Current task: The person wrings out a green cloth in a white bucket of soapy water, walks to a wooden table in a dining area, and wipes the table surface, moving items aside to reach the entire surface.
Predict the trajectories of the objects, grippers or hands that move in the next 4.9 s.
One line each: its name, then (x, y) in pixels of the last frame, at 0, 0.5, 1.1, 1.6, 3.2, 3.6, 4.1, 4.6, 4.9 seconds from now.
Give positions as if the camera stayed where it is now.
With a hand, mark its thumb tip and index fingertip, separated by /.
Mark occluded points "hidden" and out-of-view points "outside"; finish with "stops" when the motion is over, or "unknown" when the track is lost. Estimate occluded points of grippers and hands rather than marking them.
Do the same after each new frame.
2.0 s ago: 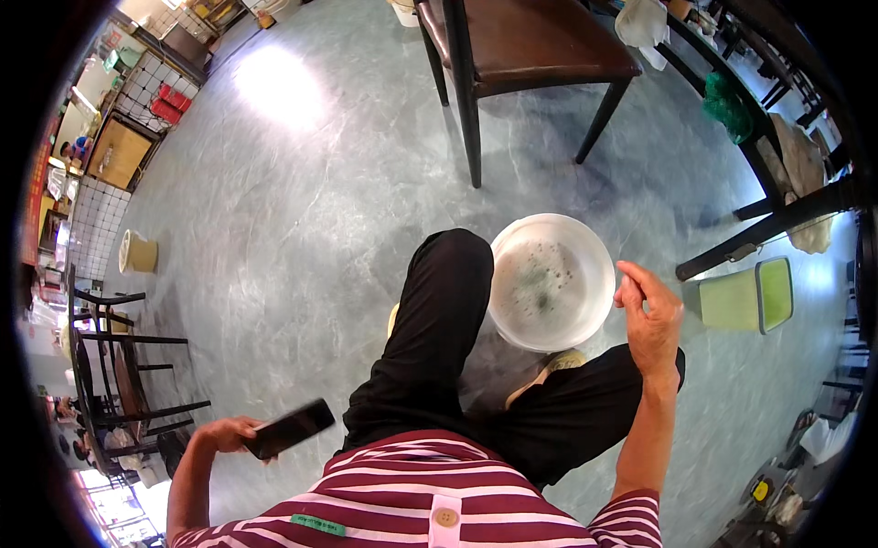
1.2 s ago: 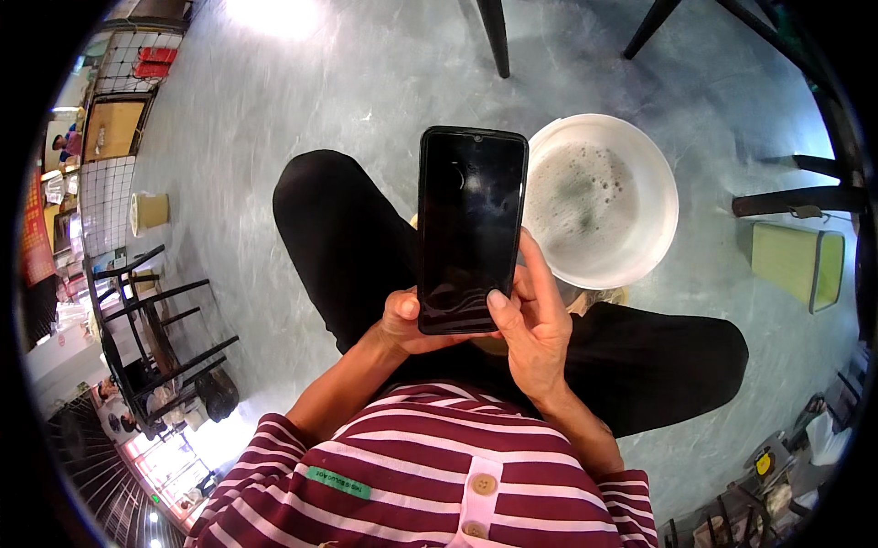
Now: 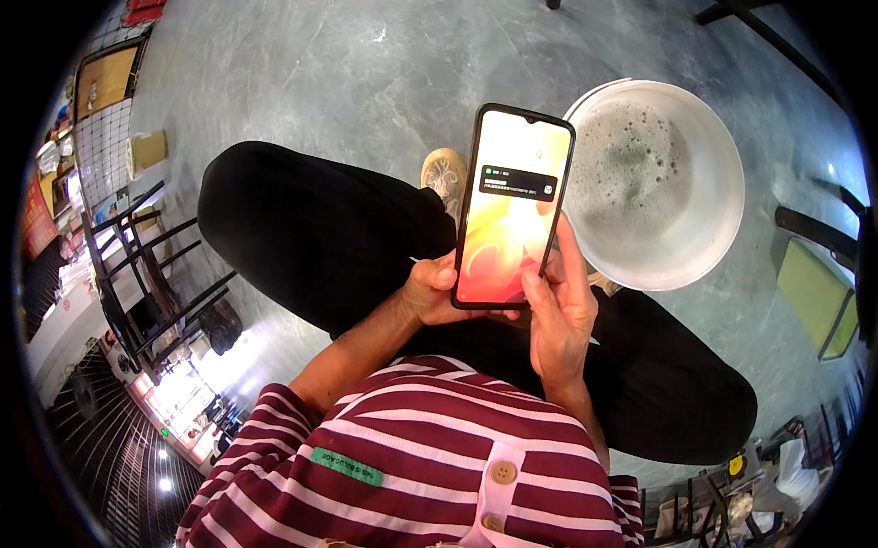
black smartphone: (513, 207) (507, 208) (497, 208) (503, 224) (330, 353) (375, 346) (360, 368) (359, 367) (291, 352)
left hand: (441, 277)/(516, 241) (433, 277)/(510, 244) (429, 283)/(507, 241) (433, 284)/(507, 247) (328, 390)/(343, 340) (348, 385)/(387, 328) (344, 404)/(381, 351) (342, 400)/(375, 342) (355, 357)/(390, 309)
right hand: (533, 272)/(557, 218) (526, 271)/(549, 216) (524, 268)/(542, 210) (532, 260)/(557, 204) (558, 343)/(591, 292) (550, 330)/(568, 276) (549, 331)/(572, 276) (543, 334)/(571, 279) (538, 324)/(568, 269)

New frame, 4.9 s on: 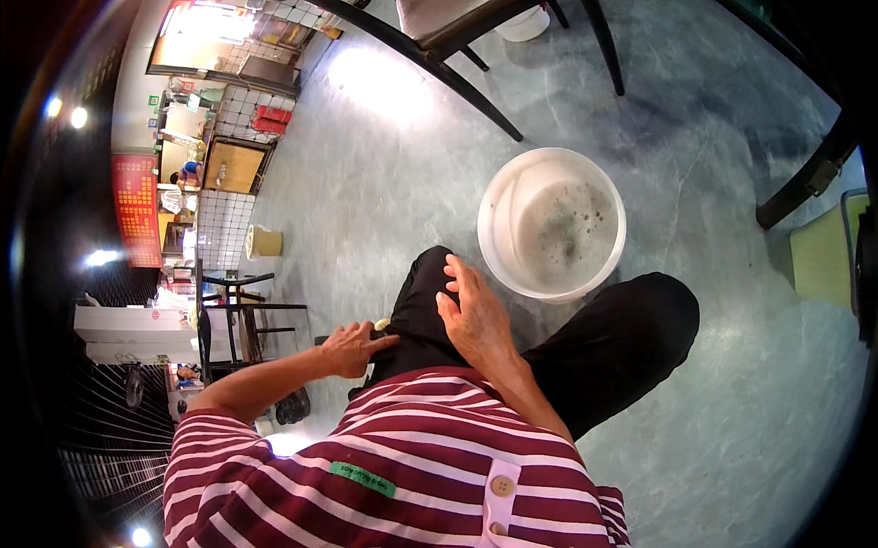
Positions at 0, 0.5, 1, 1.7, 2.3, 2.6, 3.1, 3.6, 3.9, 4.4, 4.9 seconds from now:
black smartphone: (324, 341) (367, 375) hidden hidden hidden hidden hidden hidden hidden hidden hidden
green cloth: hidden hidden hidden hidden (576, 235) (579, 245) (547, 207) (571, 226) (566, 227) (541, 208) (571, 229)
left hand: (364, 365)/(397, 340) (386, 365)/(372, 346) (359, 365)/(357, 362) (350, 369)/(354, 382) (547, 201)/(553, 215) (566, 195)/(568, 215) (555, 199)/(571, 204) (560, 188)/(562, 193) (553, 180)/(556, 193) (543, 182)/(554, 191) (561, 201)/(575, 203)
right hand: (439, 298)/(451, 261) (433, 304)/(438, 273) (432, 308)/(439, 281) (492, 258)/(507, 230) (599, 248)/(607, 234) (590, 247)/(598, 244) (496, 210)/(506, 201) (598, 224)/(611, 224) (590, 249)/(599, 245) (475, 211)/(488, 203) (594, 195)/(601, 195)

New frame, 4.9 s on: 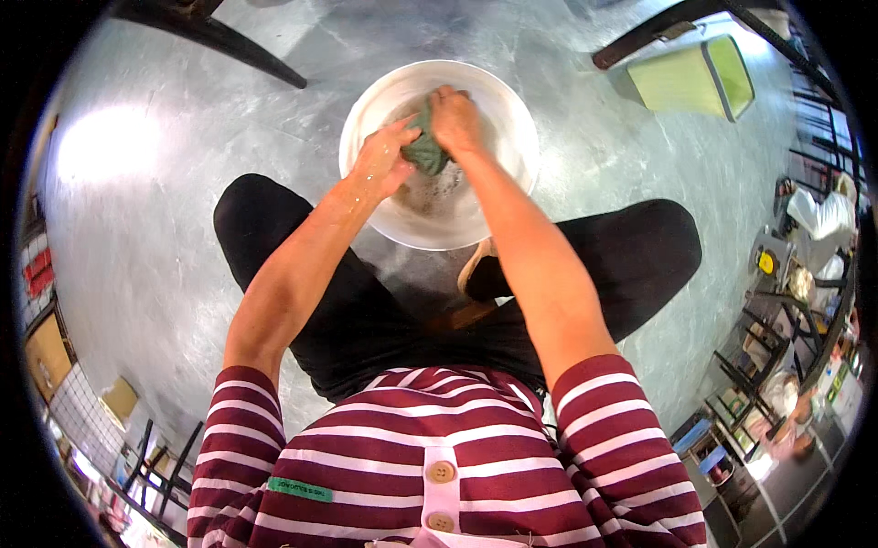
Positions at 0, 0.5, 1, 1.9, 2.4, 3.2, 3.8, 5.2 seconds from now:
green cloth: (427, 145) (426, 140) (438, 148) (420, 124) (435, 137) (427, 131) (438, 132) (406, 115)
left hand: (411, 122)/(417, 117) (397, 99)/(389, 110) (405, 104)/(435, 112) (403, 105)/(401, 123) (432, 92)/(423, 92) (432, 94)/(444, 111) (433, 113)/(428, 117) (435, 89)/(451, 100)
right hand: (434, 99)/(435, 96) (448, 148)/(447, 141) (438, 126)/(400, 108) (445, 111)/(450, 112) (449, 145)/(450, 146) (427, 128)/(425, 112) (438, 117)/(442, 107) (399, 138)/(402, 117)

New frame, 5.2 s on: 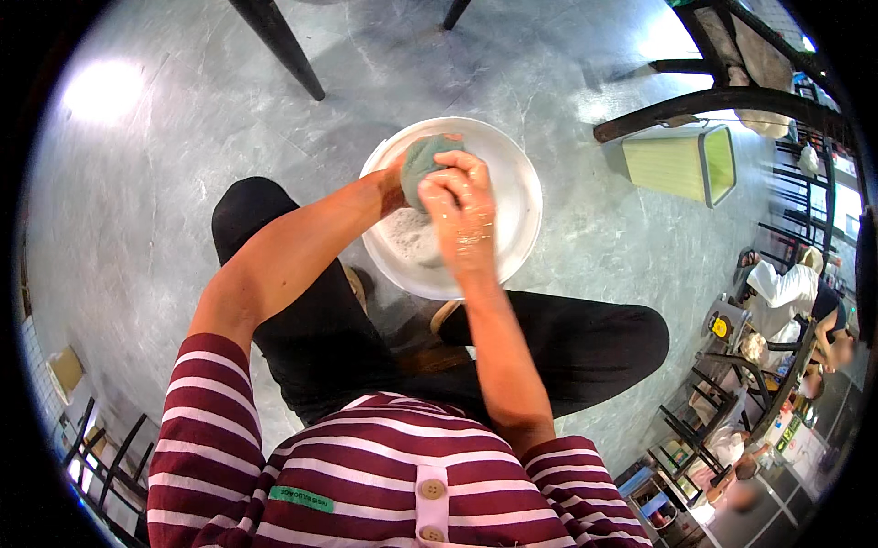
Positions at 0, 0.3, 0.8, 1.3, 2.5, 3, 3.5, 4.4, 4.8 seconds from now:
green cloth: (427, 164) (416, 150) (449, 166) (440, 192) (444, 189) (451, 193) (448, 183) (479, 199) (453, 165)
left hand: (455, 141)/(468, 157) (430, 147)/(445, 155) (447, 143)/(427, 143) (452, 148)/(432, 140) (458, 140)/(441, 147) (463, 136)/(445, 143) (466, 136)/(455, 151) (478, 151)/(479, 177) (466, 156)/(474, 173)
right hand: (422, 191)/(430, 170) (404, 157)/(418, 142) (449, 189)/(464, 168) (440, 213)/(441, 211) (439, 198)/(436, 199) (452, 214)/(444, 209) (446, 213)/(441, 200) (523, 189)/(502, 161) (427, 165)/(435, 146)

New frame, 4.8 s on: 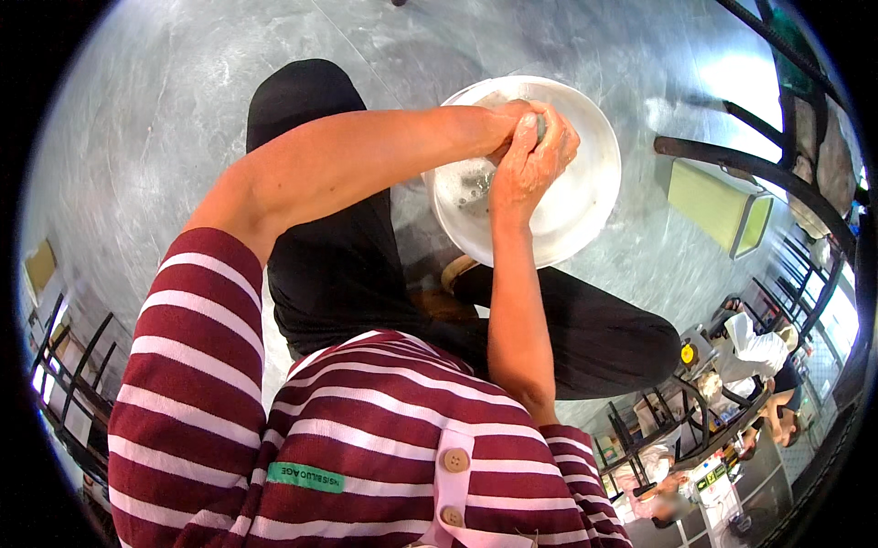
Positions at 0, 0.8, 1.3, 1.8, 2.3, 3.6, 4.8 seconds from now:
green cloth: (539, 129) (523, 165) (510, 171) (549, 158) (539, 152) (575, 175) (490, 168)
left hand: (550, 123)/(549, 141) (568, 131)/(549, 127) (558, 118)/(537, 127) (568, 116)/(575, 137) (547, 131)/(545, 148) (568, 118)/(563, 141) (556, 122)/(525, 118)
right hand: (524, 122)/(537, 106) (494, 165)/(497, 153) (535, 170)/(521, 156) (575, 154)/(581, 139) (563, 111)/(565, 109) (653, 197)/(625, 164) (514, 158)/(516, 157)

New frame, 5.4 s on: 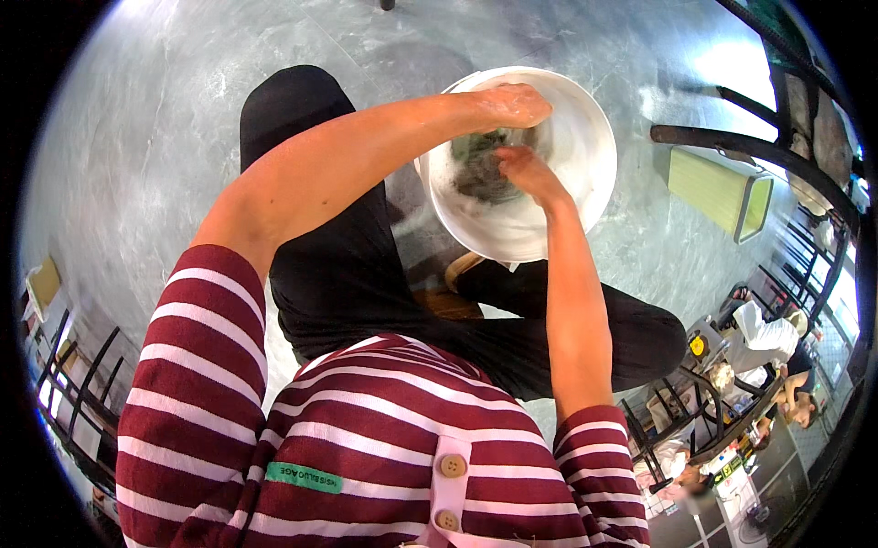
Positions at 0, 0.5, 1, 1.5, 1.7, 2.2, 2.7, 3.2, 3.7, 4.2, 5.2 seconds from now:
green cloth: (483, 159) (589, 170) (543, 116) (523, 164) (500, 148) (491, 167) (575, 178) (544, 119) (532, 157) (522, 147) (555, 155)
left hand: (550, 113)/(531, 111) (569, 115)/(563, 139) (544, 104)/(547, 118) (555, 122)/(541, 114) (546, 108)/(544, 97) (549, 118)/(533, 120) (560, 127)/(547, 142) (558, 117)/(560, 134) (554, 122)/(536, 124) (549, 122)/(536, 120) (576, 114)/(571, 143)
right hand: (510, 165)/(501, 152) (652, 193)/(636, 163) (531, 118)/(551, 108) (528, 149)/(533, 142) (500, 165)/(505, 154) (520, 167)/(515, 152) (624, 200)/(610, 168) (529, 120)/(559, 107) (541, 143)/(544, 140) (504, 165)/(505, 164) (587, 148)/(599, 132)

